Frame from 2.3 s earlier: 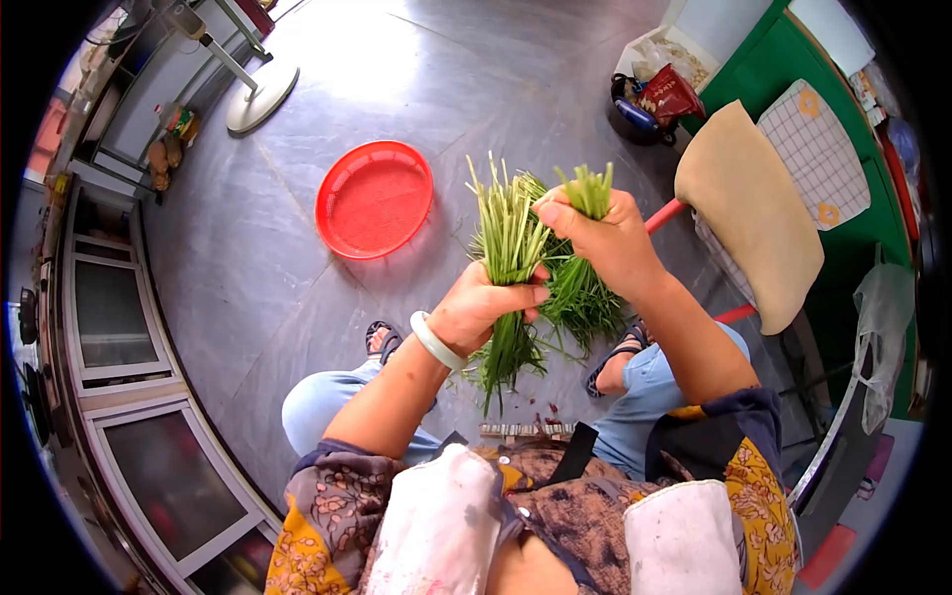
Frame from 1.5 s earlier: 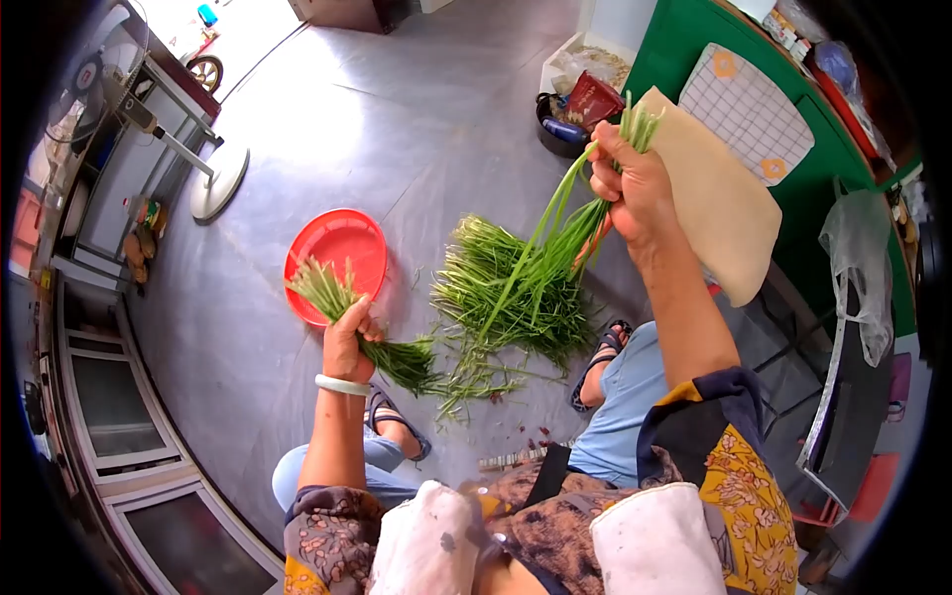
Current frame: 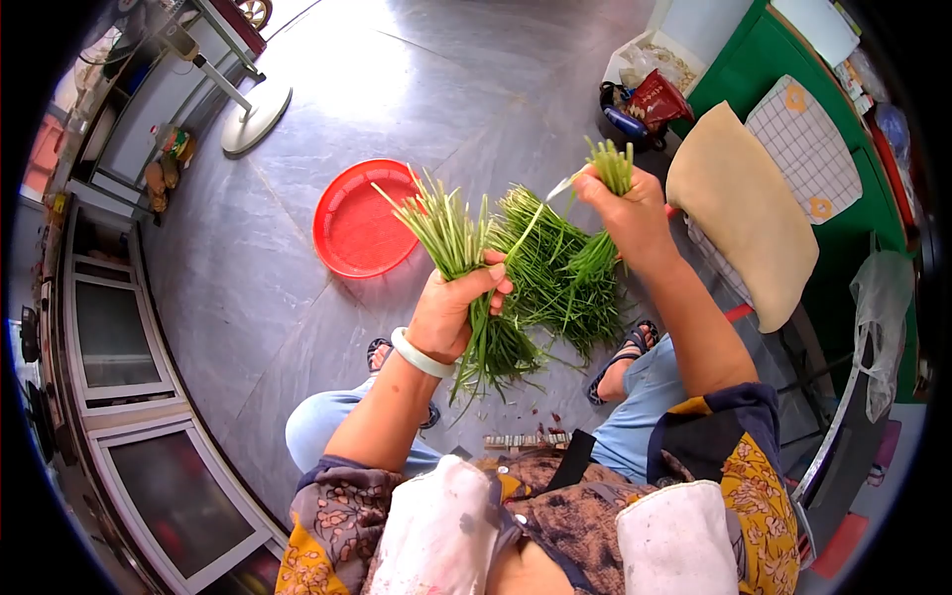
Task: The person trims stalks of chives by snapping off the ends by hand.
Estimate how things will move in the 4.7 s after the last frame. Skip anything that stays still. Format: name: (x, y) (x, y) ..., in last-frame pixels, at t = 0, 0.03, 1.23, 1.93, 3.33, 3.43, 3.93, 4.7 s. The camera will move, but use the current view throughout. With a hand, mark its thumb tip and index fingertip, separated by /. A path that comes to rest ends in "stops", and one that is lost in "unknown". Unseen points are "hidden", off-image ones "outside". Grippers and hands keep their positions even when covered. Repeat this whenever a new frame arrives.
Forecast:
thick bunch of chives with pale ends: (473, 286) (472, 285) (489, 302) (491, 311) (437, 292) (437, 289) (457, 287) (474, 264)
smaller bunch of leafy green chives: (607, 223) (610, 219) (599, 221) (653, 194) (654, 175) (665, 171) (667, 153) (601, 156)
left hand: (497, 267)/(497, 258) (496, 267)/(495, 257) (522, 292)/(527, 295) (523, 317)/(525, 321) (438, 247)/(444, 251) (439, 247)/(444, 248) (479, 261)/(479, 258) (481, 226)/(492, 211)
right hand: (583, 179)/(583, 187) (587, 175)/(587, 183) (639, 135)/(622, 149) (728, 121)/(714, 124) (743, 127)/(726, 126) (757, 130)/(742, 131) (783, 135)/(781, 134) (716, 93)/(724, 97)

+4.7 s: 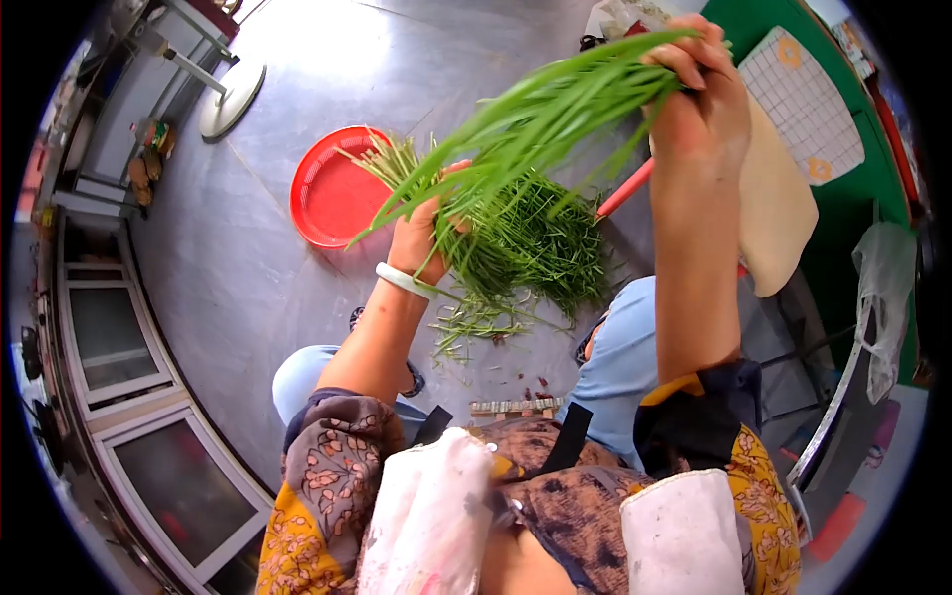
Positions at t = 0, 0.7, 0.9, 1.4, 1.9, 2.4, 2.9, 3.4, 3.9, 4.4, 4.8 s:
thick bunch of chives with pale ends: (443, 226) (467, 253) (466, 254) (464, 253) (462, 255) (447, 223) (472, 250) (428, 237) (438, 258) (453, 267) (473, 282)
smaller bunch of leafy green chives: (573, 101) (520, 112) (515, 115) (529, 107) (556, 100) (545, 114) (608, 134) (649, 118) (693, 146) (699, 154) (678, 152)
left hand: (448, 185)/(461, 169) (445, 186)/(479, 167) (448, 195)/(484, 183) (436, 197)/(472, 202) (460, 225)/(468, 220) (432, 178)/(439, 172) (496, 240)/(496, 226) (442, 200)/(439, 203) (465, 231)/(461, 214) (487, 236)/(483, 229) (502, 252)/(501, 242)
right hand: (703, 31)/(713, 36) (645, 16)/(631, 23) (642, 17)/(628, 25) (661, 23)/(652, 27) (681, 29)/(675, 31) (666, 23)/(653, 23) (695, 37)/(683, 36) (746, 62)/(739, 61) (791, 108)/(784, 105) (800, 121)/(794, 123) (779, 108)/(774, 109)

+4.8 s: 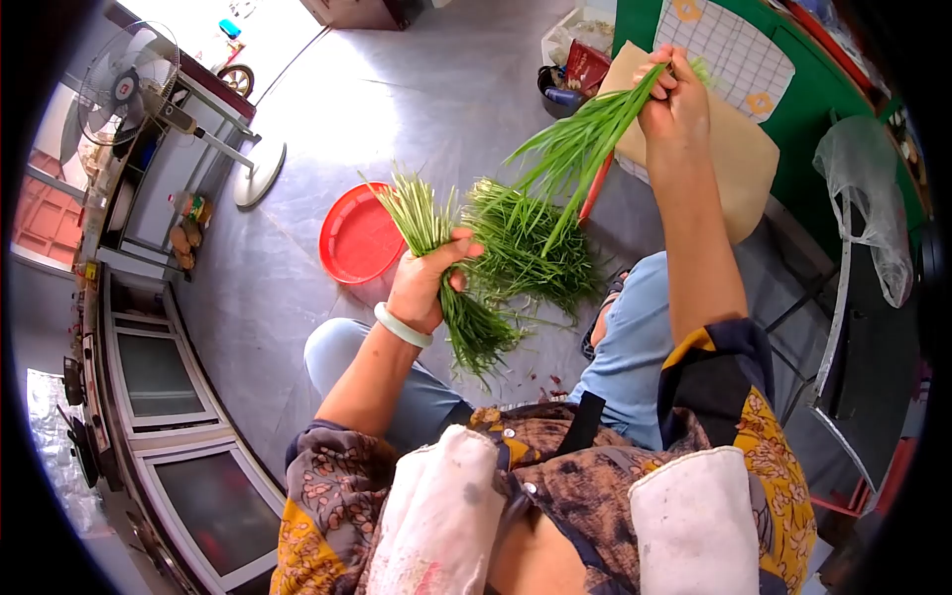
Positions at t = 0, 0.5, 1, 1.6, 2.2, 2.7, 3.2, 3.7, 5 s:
thick bunch of chives with pale ends: (445, 271) (453, 255) (446, 256) (426, 247) (430, 251) (435, 251) (442, 252) (423, 283) (371, 254)
smaller bunch of leafy green chives: (602, 126) (569, 127) (567, 110) (504, 147) (472, 208) (480, 206) (484, 191) (560, 124) (533, 150)
left hand: (463, 241)/(464, 236) (470, 229)/(479, 227) (453, 223)/(459, 226) (430, 229)/(437, 224) (433, 241)/(452, 217) (441, 250)/(465, 221) (454, 240)/(469, 230) (425, 256)/(433, 256) (377, 221)/(381, 225)
right hand: (677, 48)/(671, 51) (626, 45)/(614, 47) (631, 26)/(614, 31) (500, 75)/(494, 98) (441, 198)/(437, 204) (440, 196)/(444, 203) (442, 166)/(448, 176) (548, 58)/(548, 65) (502, 97)/(506, 114)

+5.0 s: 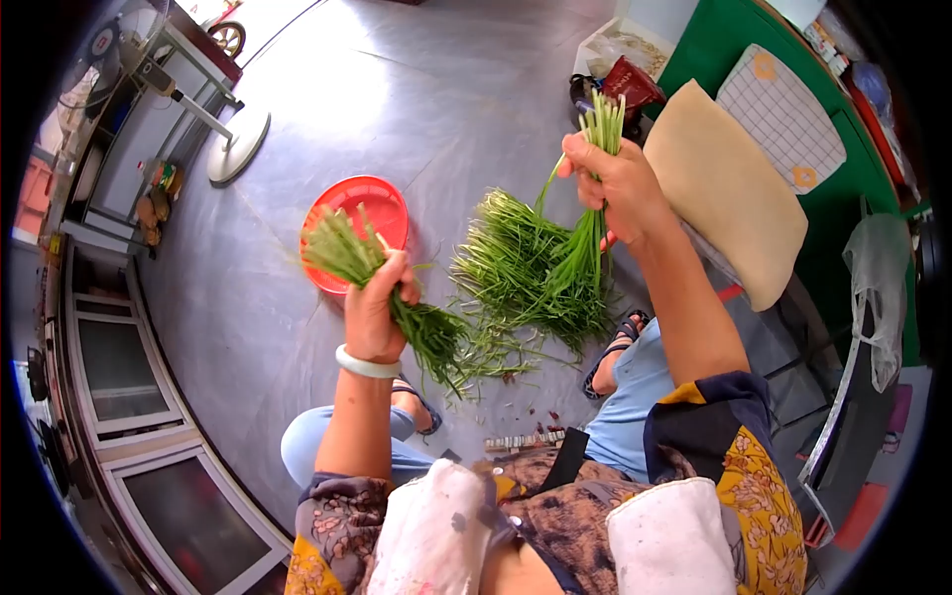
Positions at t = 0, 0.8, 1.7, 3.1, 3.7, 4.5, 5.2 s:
thick bunch of chives with pale ends: (387, 295) (443, 289) (456, 307) (451, 305) (460, 303) (460, 304) (425, 298)
smaller bunch of leafy green chives: (592, 208) (540, 245) (605, 192) (519, 279) (507, 278) (528, 255) (565, 223)
left hand: (396, 256)/(399, 261) (470, 268)/(471, 266) (483, 299)/(481, 301) (475, 295)/(476, 278) (479, 294)/(485, 280) (483, 300)/(491, 290) (424, 268)/(436, 262)
right hand: (570, 140)/(568, 158) (508, 189)/(503, 213) (663, 97)/(646, 107) (476, 266)/(469, 268) (466, 270)/(470, 271) (489, 229)/(488, 230) (568, 154)/(558, 155)

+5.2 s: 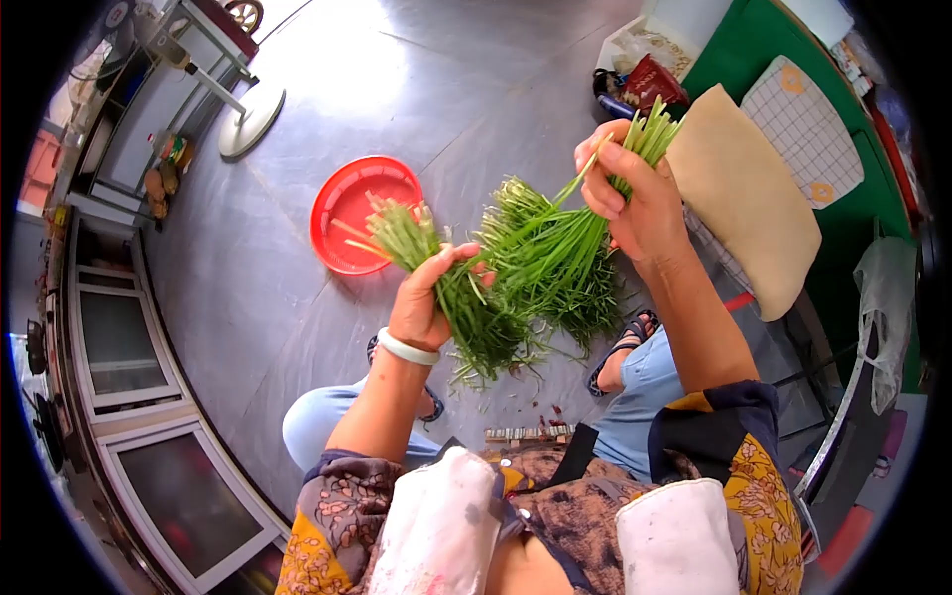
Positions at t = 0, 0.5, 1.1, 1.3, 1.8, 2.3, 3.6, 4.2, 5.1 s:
thick bunch of chives with pale ends: (443, 283) (413, 278) (463, 275) (460, 276) (464, 281) (449, 284) (466, 287) stops
smaller bunch of leafy green chives: (598, 216) (627, 215) (544, 247) (538, 255) (560, 242) (572, 247) (550, 263) (562, 253) (557, 258)
left hand: (445, 252)/(457, 246) (421, 245)/(421, 249) (489, 253)/(489, 243) (484, 254)/(484, 246) (491, 262)/(491, 254) (465, 258)/(468, 252) (488, 267)/(493, 267) stops
right hand: (606, 147)/(596, 147) (619, 142)/(617, 147) (502, 207)/(503, 212) (495, 235)/(495, 242) (523, 207)/(531, 210) (559, 233)/(560, 231) (508, 260)/(502, 259) (528, 235)/(530, 238) (526, 238)/(531, 243)

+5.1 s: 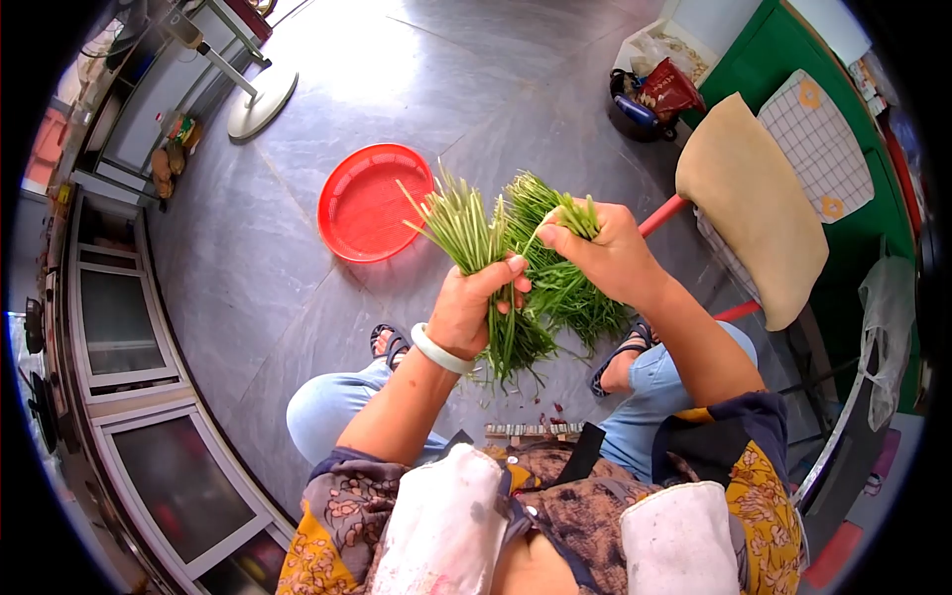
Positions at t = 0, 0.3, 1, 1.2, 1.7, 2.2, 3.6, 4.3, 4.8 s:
thick bunch of chives with pale ends: (489, 278) (486, 279) (501, 282) (505, 292) (511, 297) (481, 283) (506, 287) (446, 277) (430, 268)
smaller bunch of leafy green chives: (580, 256) (614, 219) (592, 234) (607, 227) (645, 204) (651, 189) (554, 273) (622, 235) (622, 238)
left hand: (515, 262)/(517, 261) (511, 260)/(513, 261) (526, 270)/(532, 276) (534, 282)/(536, 292) (535, 293)/(537, 305) (496, 259)/(504, 262) (536, 286)/(535, 279) (461, 245)/(461, 242) (451, 237)/(449, 241)
right hand: (550, 233)/(554, 239) (590, 190)/(593, 200) (587, 170)/(578, 190) (642, 135)/(628, 147) (711, 117)/(696, 123) (731, 121)/(708, 123) (513, 263)/(519, 267) (608, 168)/(611, 185) (608, 164)/(609, 179)

